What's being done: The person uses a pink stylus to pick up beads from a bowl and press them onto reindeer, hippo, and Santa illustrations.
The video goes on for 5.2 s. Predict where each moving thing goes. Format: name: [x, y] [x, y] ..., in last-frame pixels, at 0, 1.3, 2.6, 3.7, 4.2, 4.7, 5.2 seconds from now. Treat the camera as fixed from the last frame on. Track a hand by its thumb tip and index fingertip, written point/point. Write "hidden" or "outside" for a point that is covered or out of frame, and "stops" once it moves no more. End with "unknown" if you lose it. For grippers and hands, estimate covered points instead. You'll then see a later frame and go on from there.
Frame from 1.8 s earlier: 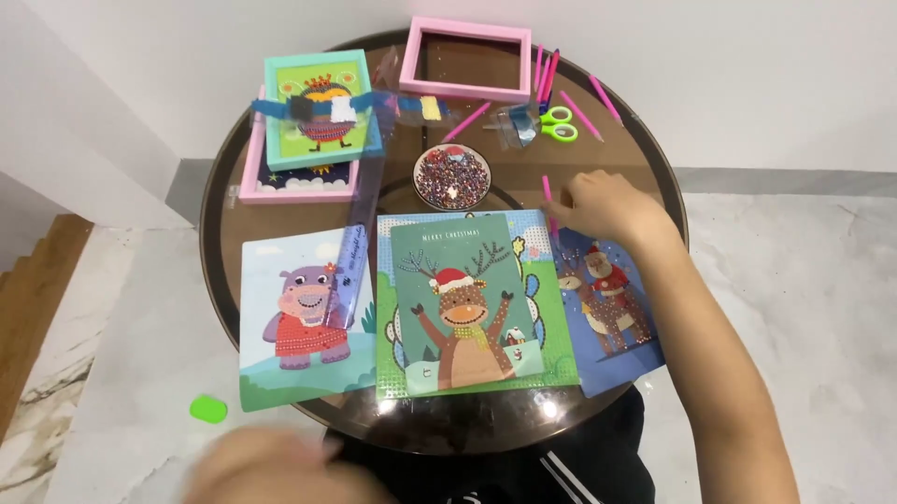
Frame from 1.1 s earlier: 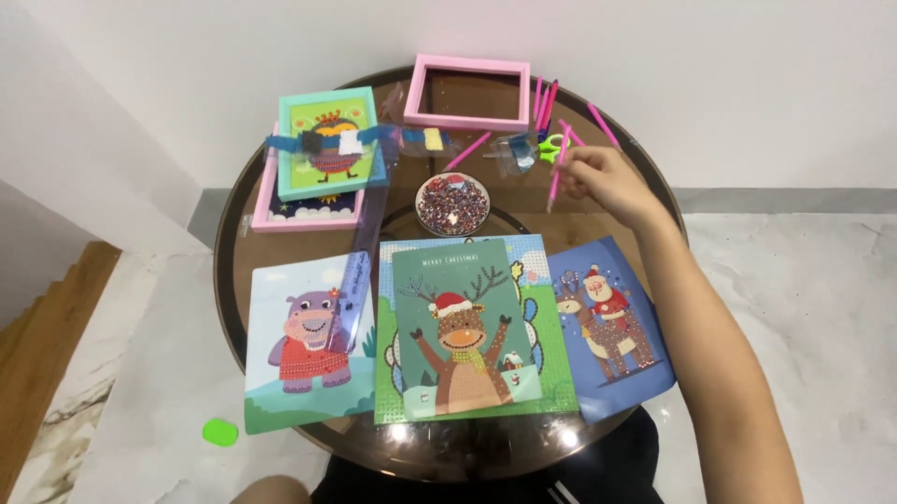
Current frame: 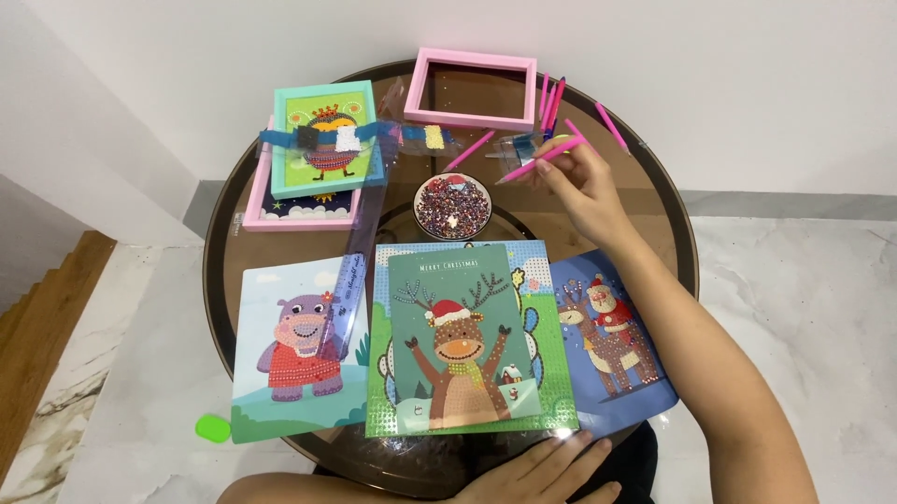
pink stylus pen: [540, 160] [490, 204] [493, 203] [527, 221] [504, 248] [478, 272] [501, 262]
left hand: [579, 495]/[616, 477] [575, 488]/[612, 467] [579, 488]/[601, 455] [572, 483]/[608, 464] [569, 474]/[595, 449] stops
right hand: [541, 168]/[538, 154] [505, 211]/[496, 201] [506, 210]/[497, 199] [545, 211]/[528, 209] [521, 245]/[503, 242] [505, 271]/[484, 268] [521, 252]/[504, 257]

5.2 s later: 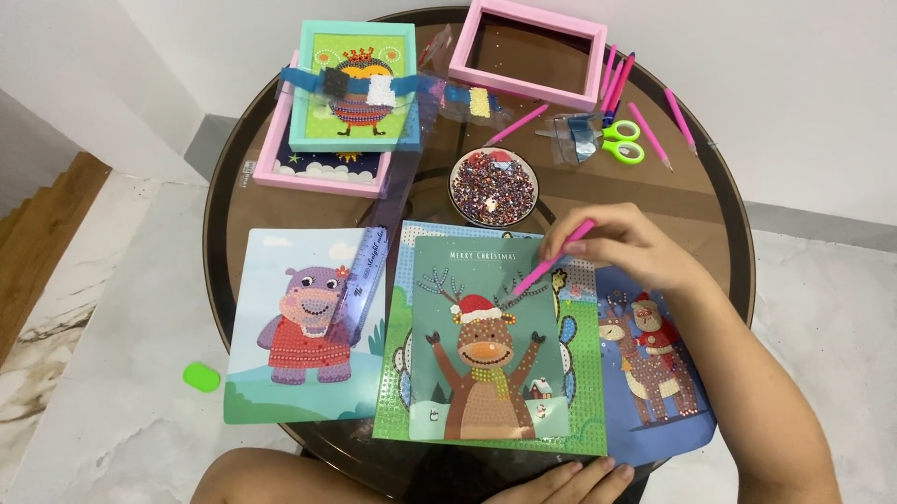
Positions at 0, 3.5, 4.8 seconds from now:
pink stylus pen: [551, 259] [302, 308] [367, 227]
right hand: [576, 251]/[555, 254] [325, 310]/[298, 302] [392, 228]/[368, 217]

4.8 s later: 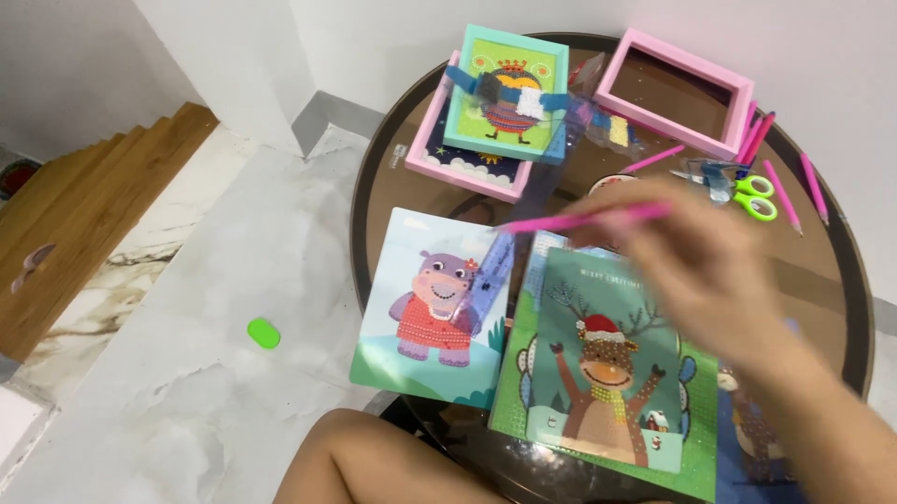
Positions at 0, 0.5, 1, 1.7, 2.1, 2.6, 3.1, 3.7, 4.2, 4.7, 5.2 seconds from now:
pink stylus pen: [583, 218] [822, 159] [749, 192] [726, 194] [682, 218] [675, 220] [682, 216] [687, 216] [691, 214] [715, 201] [722, 198]
right hand: [609, 224]/[590, 209] [877, 133]/[849, 156] [754, 186]/[753, 184] [725, 197]/[721, 186] [689, 227]/[670, 219] [679, 232]/[662, 223] [691, 223]/[675, 214] [694, 227]/[685, 212] [695, 226]/[688, 214] [720, 202]/[712, 197] [737, 195]/[726, 191]

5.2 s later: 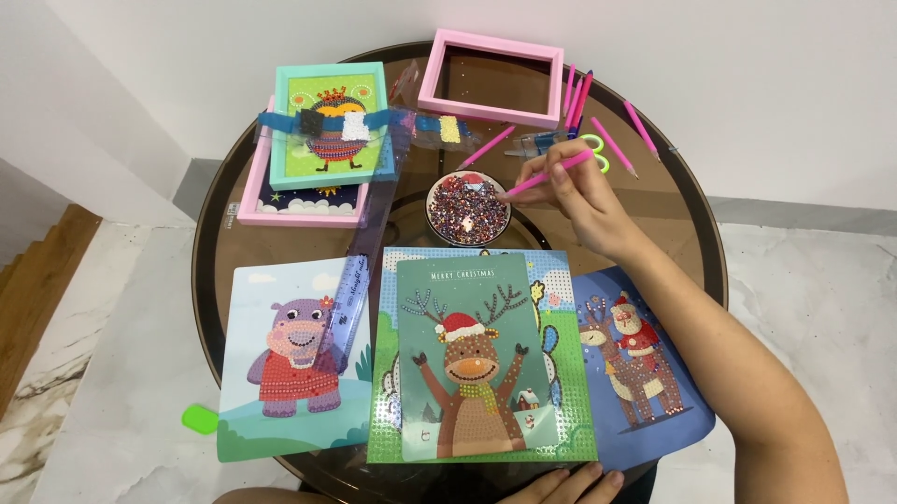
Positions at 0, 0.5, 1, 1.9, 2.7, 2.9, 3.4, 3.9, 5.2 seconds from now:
pink stylus pen: [545, 175] [544, 175] [533, 179] [514, 202] [510, 212] stops
right hand: [555, 169]/[547, 167] [554, 168]/[545, 169] [535, 185]/[525, 180] [519, 214]/[505, 192] [516, 224]/[502, 213] stops

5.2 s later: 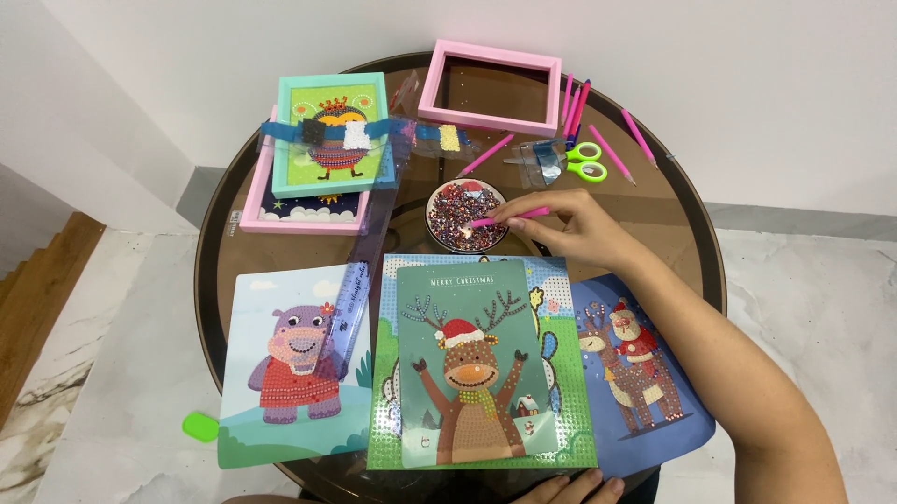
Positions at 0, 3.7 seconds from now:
pink stylus pen: [509, 217] [508, 192]
right hand: [514, 229]/[500, 220] [532, 197]/[529, 178]

